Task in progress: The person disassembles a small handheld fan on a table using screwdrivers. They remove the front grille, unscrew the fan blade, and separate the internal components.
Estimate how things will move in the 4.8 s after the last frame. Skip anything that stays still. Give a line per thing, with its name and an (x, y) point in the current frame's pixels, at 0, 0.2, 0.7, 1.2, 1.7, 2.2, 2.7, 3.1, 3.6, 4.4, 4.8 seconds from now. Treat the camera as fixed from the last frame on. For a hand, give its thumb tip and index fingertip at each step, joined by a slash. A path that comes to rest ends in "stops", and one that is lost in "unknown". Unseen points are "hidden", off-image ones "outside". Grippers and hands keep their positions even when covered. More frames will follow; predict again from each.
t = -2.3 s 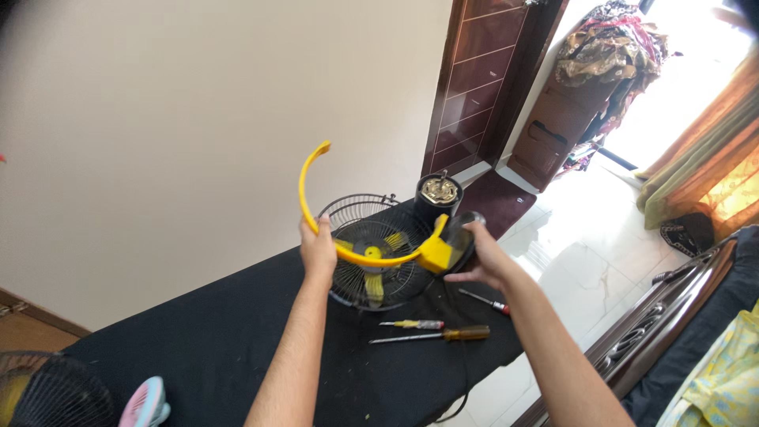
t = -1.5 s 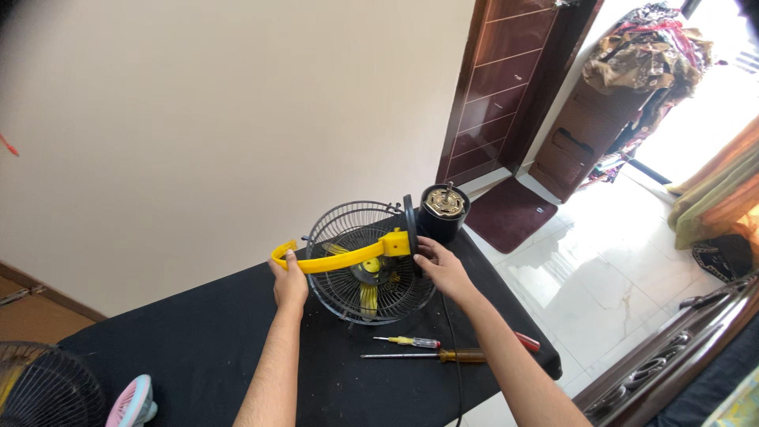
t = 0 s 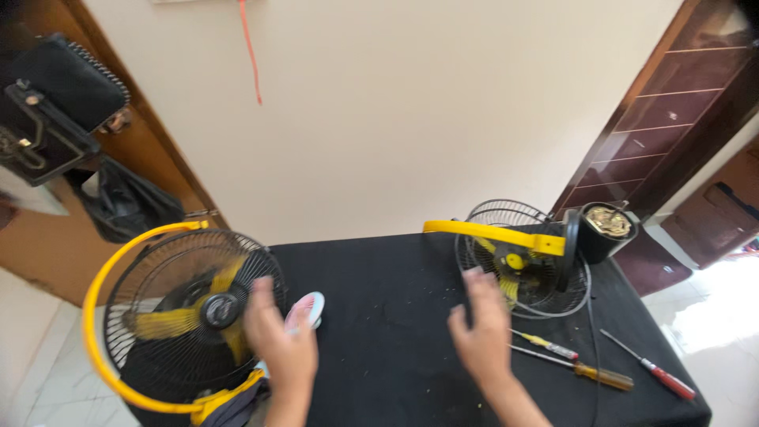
small blue and pink handheld fan: (302, 320) (302, 320) (306, 320) (353, 330) (402, 309) (400, 303) (416, 312) stops
red-handled screwdriver: (650, 365) (650, 365) (650, 365) (650, 365) (650, 365) (650, 365) (667, 374) (546, 326) (463, 318) (457, 314) (453, 312)
left hand: (300, 308)/(265, 284) (165, 345)/(92, 348) (165, 355)/(87, 360) (181, 372)/(107, 377) (410, 347)/(384, 296) (421, 315)/(401, 282) (427, 328)/(399, 285) (435, 327)/(410, 285) (428, 315)/(414, 286) stops
right hand: (461, 311)/(471, 278) (361, 352)/(360, 328) (301, 316)/(335, 293) (360, 328)/(369, 303) (413, 308)/(416, 302) (586, 355)/(584, 350) (670, 384)/(676, 375) (563, 354)/(551, 324) (475, 331)/(458, 316) (470, 321)/(456, 315) (462, 320)/(460, 318)

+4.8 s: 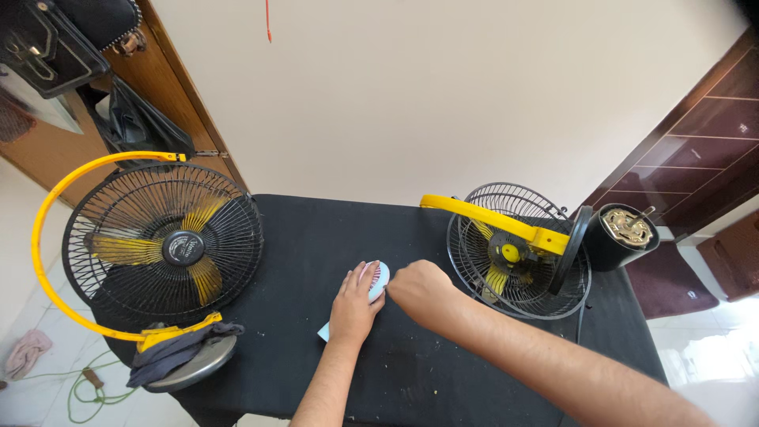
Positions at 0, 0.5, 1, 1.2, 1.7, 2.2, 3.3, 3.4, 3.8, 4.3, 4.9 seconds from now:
left hand: (384, 292)/(375, 261) (383, 294)/(374, 262) (383, 294)/(378, 262) (381, 298)/(380, 263) (376, 284)/(372, 258) (369, 293)/(372, 267) (381, 307)/(374, 274) (381, 307)/(374, 275) (382, 304)/(374, 273) (377, 303)/(372, 274) (375, 298)/(373, 273)
right hand: (413, 300)/(411, 297) (427, 305)/(401, 288) (420, 308)/(402, 289) (415, 292)/(412, 290) (411, 292)/(403, 288) (422, 294)/(408, 283) (418, 318)/(402, 304) (418, 317)/(403, 303) (417, 320)/(413, 317) (401, 318)/(391, 302) (410, 311)/(401, 301)

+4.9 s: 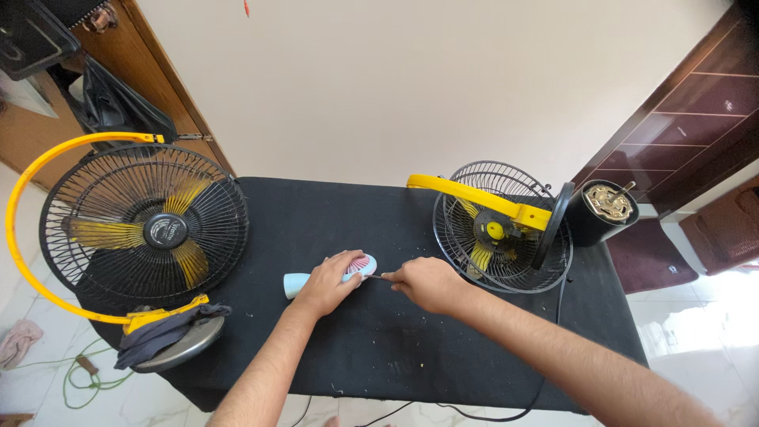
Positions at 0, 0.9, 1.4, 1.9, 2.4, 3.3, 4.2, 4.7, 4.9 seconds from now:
right hand: (395, 287)/(386, 278) (392, 276)/(388, 275) (413, 307)/(385, 280) (396, 284)/(393, 279) (395, 273)/(385, 267) (406, 287)/(390, 273) (401, 271)/(389, 266) (395, 270)/(386, 266) (406, 284)/(387, 273)

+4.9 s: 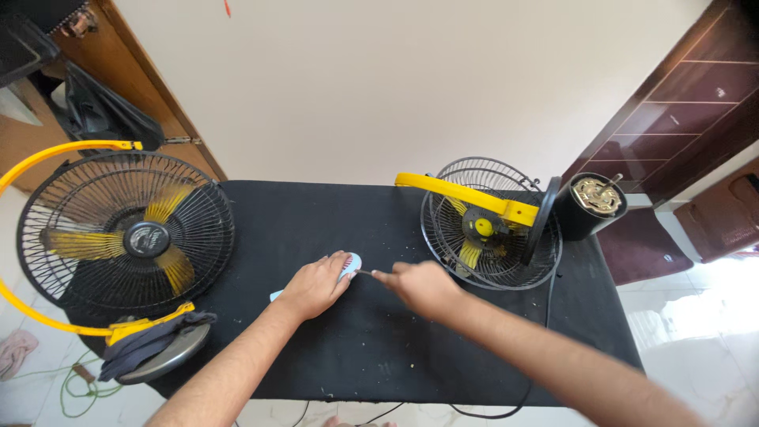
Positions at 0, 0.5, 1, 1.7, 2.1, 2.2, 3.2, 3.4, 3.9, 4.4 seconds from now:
small blue and pink handheld fan: (344, 270) (342, 270) (331, 278) (328, 282) (329, 285) (328, 285) (332, 281) (331, 282) stops
red-handled screwdriver: (379, 274) (377, 270) (374, 270) (370, 273) (362, 274) (363, 274) (371, 274) (376, 283) (379, 295) (371, 278)
left hand: (349, 274)/(345, 253) (346, 271)/(343, 254) (340, 300)/(344, 250) (339, 293)/(339, 237) (336, 295)/(343, 239) (336, 296)/(344, 240) (337, 288)/(340, 236) (338, 290)/(340, 237) (342, 274)/(336, 232) (339, 286)/(330, 239)
right hand: (395, 286)/(376, 275) (392, 283)/(374, 268) (382, 281)/(366, 270) (391, 292)/(367, 265) (377, 291)/(363, 273) (375, 283)/(375, 282) (374, 285)/(361, 271) (370, 291)/(364, 276) (368, 284)/(360, 277) (365, 287)/(353, 268)

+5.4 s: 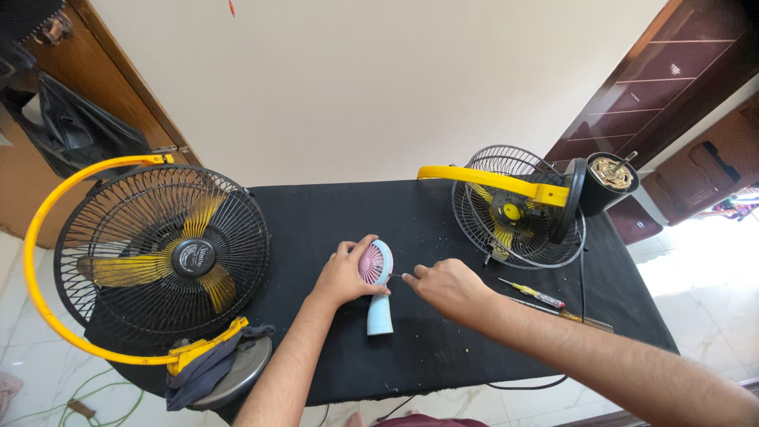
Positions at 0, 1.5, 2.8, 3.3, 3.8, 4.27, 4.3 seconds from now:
small blue and pink handheld fan: (377, 282) (384, 237) stops
red-handled screwdriver: (409, 278) (420, 227) (424, 238) (413, 260) stops
left hand: (388, 300)/(374, 237) (398, 247)/(349, 220) (405, 259)/(353, 228) (410, 259)/(352, 234) stops
right hand: (432, 290)/(405, 273) (439, 239)/(421, 225) (427, 250)/(418, 235) (430, 279)/(413, 253) stops

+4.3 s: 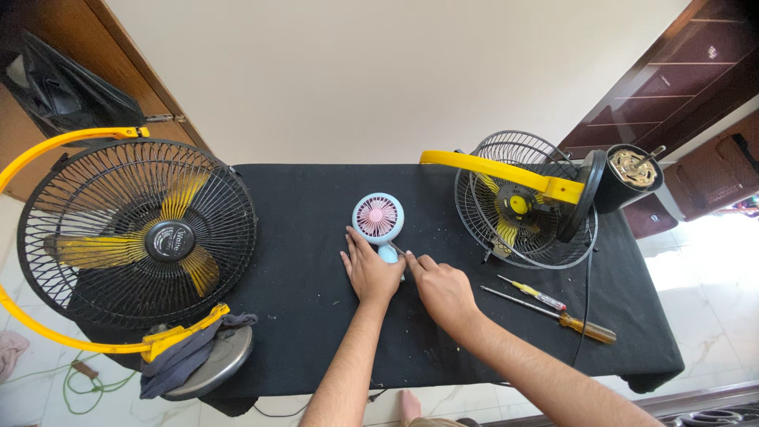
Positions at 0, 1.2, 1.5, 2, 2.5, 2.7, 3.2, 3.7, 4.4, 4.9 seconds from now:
small blue and pink handheld fan: (382, 232) (378, 228) (377, 227) (384, 231) (411, 247) (399, 237) (390, 236) (383, 227) (393, 233) (388, 231)
red-handled screwdriver: (409, 257) (403, 253) (402, 252) (412, 257) (425, 276) (415, 268) (426, 248) hidden hidden (405, 259)
left hand: (408, 254)/(347, 227) (403, 251)/(350, 233) (403, 257)/(350, 232) (397, 265)/(356, 221) (387, 279)/(391, 226) (397, 279)/(378, 230) (391, 247)/(377, 229) (376, 224)/(367, 224) (396, 250)/(387, 235) (399, 253)/(387, 233)
right hand: (426, 280)/(411, 251) (417, 280)/(404, 247) (406, 268)/(400, 252) (411, 262)/(404, 253) (429, 293)/(424, 273) (428, 294)/(420, 263) (432, 259)/(427, 250) (383, 257)/(385, 234) (404, 290)/(400, 262) (405, 287)/(406, 263)

